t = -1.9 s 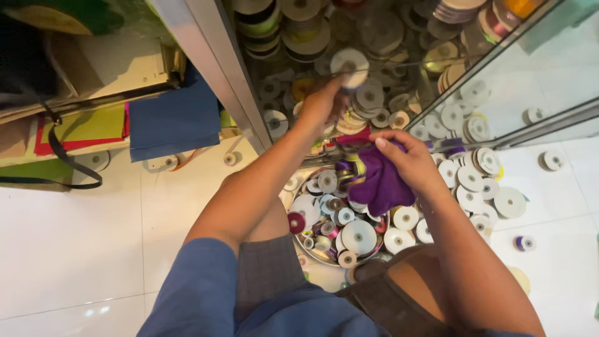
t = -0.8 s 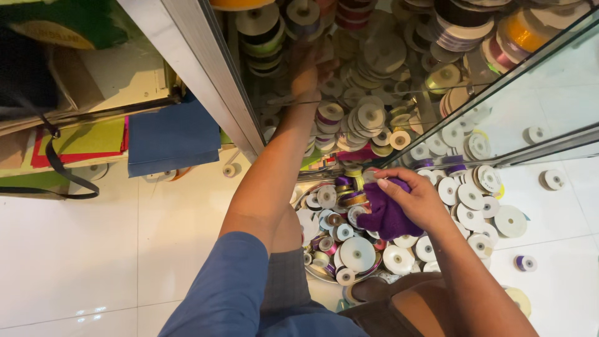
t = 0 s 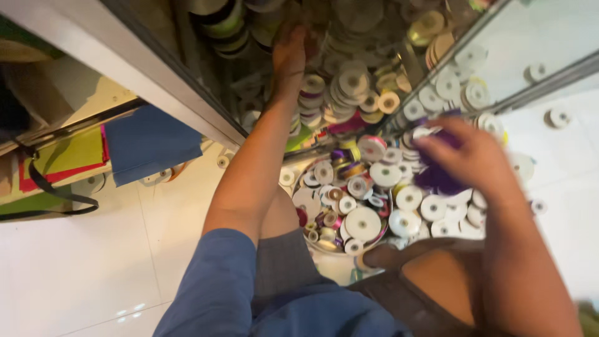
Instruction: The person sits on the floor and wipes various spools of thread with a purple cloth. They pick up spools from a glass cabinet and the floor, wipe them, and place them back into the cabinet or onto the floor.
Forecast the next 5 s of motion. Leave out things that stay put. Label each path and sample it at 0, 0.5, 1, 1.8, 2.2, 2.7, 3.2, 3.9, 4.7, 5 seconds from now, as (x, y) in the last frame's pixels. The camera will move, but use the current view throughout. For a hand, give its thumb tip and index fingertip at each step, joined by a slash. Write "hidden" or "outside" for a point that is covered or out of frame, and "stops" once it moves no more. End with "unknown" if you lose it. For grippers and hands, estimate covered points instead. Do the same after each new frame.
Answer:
purple cloth: (442, 164) (507, 167) (501, 155) (468, 136) (372, 152) (360, 129) (337, 148) (347, 136) (339, 166) (333, 157)
white spool of pink ribbon: (372, 148) (378, 144) (380, 142) (385, 136) (338, 150) (345, 164) (331, 135) (336, 156) (344, 149) (337, 144)
left hand: (302, 27)/(309, 25) (367, 156)/(380, 147) (366, 171)/(393, 136) (367, 136)/(355, 99) (310, 124)/(340, 109) (346, 138)/(359, 137) (318, 116)/(330, 102) (335, 132)/(349, 120) (327, 126)/(360, 129) (322, 121)/(362, 122)
right hand: (420, 147)/(429, 132) (514, 147)/(512, 134) (507, 143)/(502, 127) (512, 106)/(517, 93) (358, 127)/(363, 107) (352, 125)/(352, 112) (332, 159)/(330, 146) (344, 146)/(342, 135) (338, 164)/(334, 155) (331, 161)/(329, 151)

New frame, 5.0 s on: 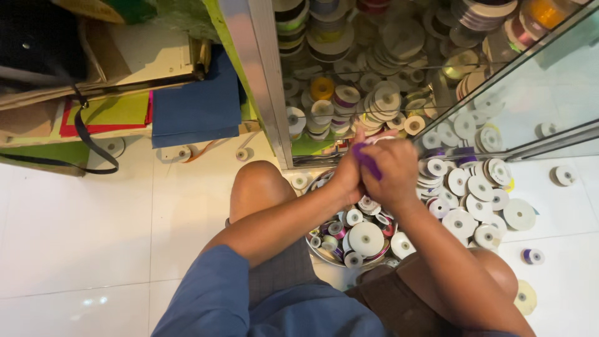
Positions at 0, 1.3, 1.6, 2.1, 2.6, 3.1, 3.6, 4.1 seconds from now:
purple cloth: (367, 161) (367, 171) (401, 164) (417, 165) (375, 169) (395, 155) (390, 198) (402, 189)
white spool of pink ribbon: (378, 147) (381, 143) (380, 164) (382, 152) (386, 152) (371, 146) (380, 150) (396, 139)
left hand: (363, 128)/(397, 138) (364, 119)/(392, 129) (384, 142)/(399, 148) (369, 121)/(391, 126) (379, 137)/(399, 151) (360, 119)/(380, 127) (365, 121)/(372, 121) (379, 132)/(374, 121)
right hand: (363, 165)/(364, 155) (358, 173)/(359, 163) (394, 150)/(397, 140) (419, 145)/(423, 137) (369, 175)/(370, 164) (384, 159)/(391, 149) (384, 166)/(389, 150) (396, 155)/(408, 142)

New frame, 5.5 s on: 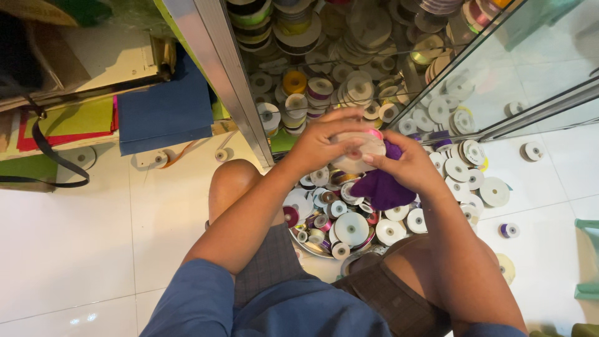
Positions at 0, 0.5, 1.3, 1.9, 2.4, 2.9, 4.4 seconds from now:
purple cloth: (384, 183) (392, 156) (382, 180) (415, 140) (356, 156) (351, 172) (373, 224)
white spool of pink ribbon: (358, 150) (363, 142) (369, 141) (347, 115) (361, 125) (354, 116) (343, 18)
left hand: (362, 150)/(368, 130) (359, 156)/(370, 134) (365, 154)/(376, 142) (340, 116)/(334, 118) (354, 138)/(351, 118) (345, 114)/(338, 97) (350, 39)/(363, 15)
right hand: (367, 167)/(369, 150) (375, 161)/(384, 125) (386, 148)/(381, 122) (454, 114)/(447, 101) (360, 157)/(357, 136) (356, 169)/(355, 150) (378, 231)/(370, 219)

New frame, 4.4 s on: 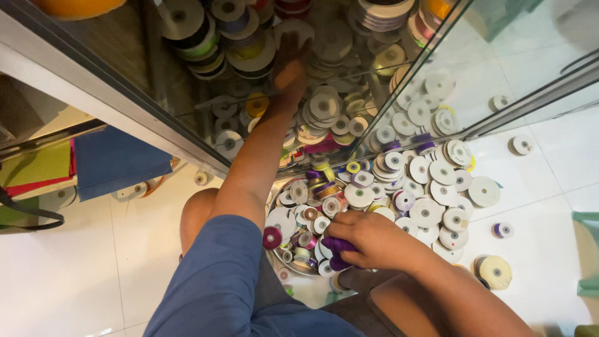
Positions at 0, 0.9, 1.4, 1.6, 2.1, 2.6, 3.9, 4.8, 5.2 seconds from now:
purple cloth: (339, 251) (376, 153) (325, 198) (324, 218) (324, 229) (323, 254) (367, 219) (300, 217) (301, 204)
large spool of blue polka-dot ribbon: (484, 192) (484, 192) (484, 192) (484, 192) (484, 192) (484, 192) (502, 179) (333, 163) (320, 151)
left hand: (307, 54)/(316, 30) (372, 193)/(359, 138) (332, 213)/(313, 213) (343, 207)/(312, 209) (326, 236)/(321, 235) (331, 266)/(324, 263) (360, 230)/(355, 210) (324, 188)/(314, 165) (313, 177)/(299, 159)
right hand: (345, 259)/(336, 246) (395, 145)/(401, 120) (539, 171)/(528, 153) (495, 199)/(493, 193) (482, 229)/(487, 230) (478, 200)/(483, 206) (526, 196)/(522, 181) (368, 158)/(375, 131) (297, 213)/(300, 190)

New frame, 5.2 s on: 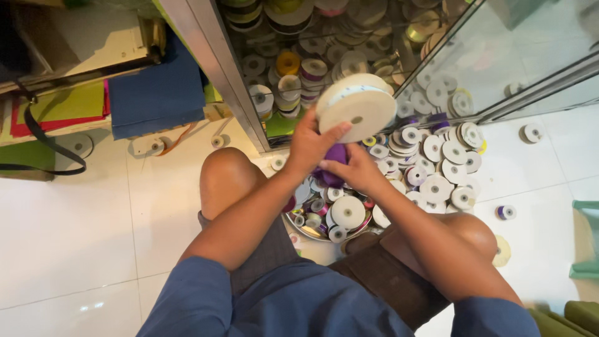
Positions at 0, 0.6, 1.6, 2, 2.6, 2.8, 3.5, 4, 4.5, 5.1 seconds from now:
purple cloth: (333, 161) (393, 111) (389, 125) (378, 132) (392, 121) (374, 140) (374, 140) (381, 139) (428, 113) (399, 124)
large spool of blue polka-dot ribbon: (357, 110) (345, 123) (345, 136) (346, 116) (352, 123) (348, 115) (344, 134) (348, 139) (345, 128) (317, 106)
left hand: (353, 130)/(339, 112) (342, 142)/(341, 115) (345, 159)/(355, 125) (345, 146)/(331, 115) (356, 149)/(350, 116) (347, 144)/(336, 116) (352, 144)/(357, 124) (347, 153)/(345, 142) (342, 143)/(337, 137) (295, 98)/(314, 94)
right hand: (326, 172)/(330, 150) (394, 129)/(396, 99) (372, 153)/(363, 137) (368, 132)/(392, 111) (375, 134)/(393, 112) (376, 130)/(398, 111) (377, 150)/(370, 137) (374, 150)/(376, 135) (438, 133)/(450, 110) (404, 123)/(420, 91)

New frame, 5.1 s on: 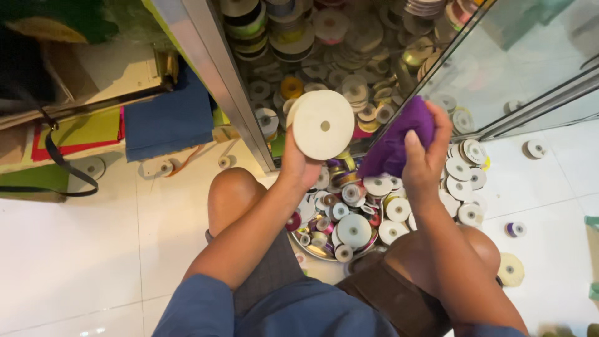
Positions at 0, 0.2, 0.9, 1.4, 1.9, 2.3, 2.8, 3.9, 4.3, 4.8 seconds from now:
purple cloth: (401, 140) (378, 142) (380, 127) (346, 152) (347, 150) (328, 162) (376, 177) (360, 161) (354, 164) (382, 148)
large spool of blue polka-dot ribbon: (322, 124) (350, 128) (339, 135) (340, 126) (337, 128) (316, 112) (343, 133) (346, 116) (338, 114) (344, 132)
left hand: (300, 118)/(319, 113) (327, 124)/(344, 127) (321, 131)/(339, 140) (325, 121)/(333, 121) (330, 131)/(341, 129) (299, 116)/(313, 109) (351, 161)/(339, 138) (326, 130)/(312, 113) (328, 127)/(320, 114) (337, 129)/(336, 123)
right hand: (406, 139)/(419, 110) (332, 163)/(325, 156) (332, 166)/(340, 155) (341, 169)/(333, 155) (322, 161)/(337, 144) (328, 171)/(333, 158) (358, 158)/(370, 113) (365, 138)/(388, 103) (354, 139)/(377, 106) (379, 141)/(399, 109)

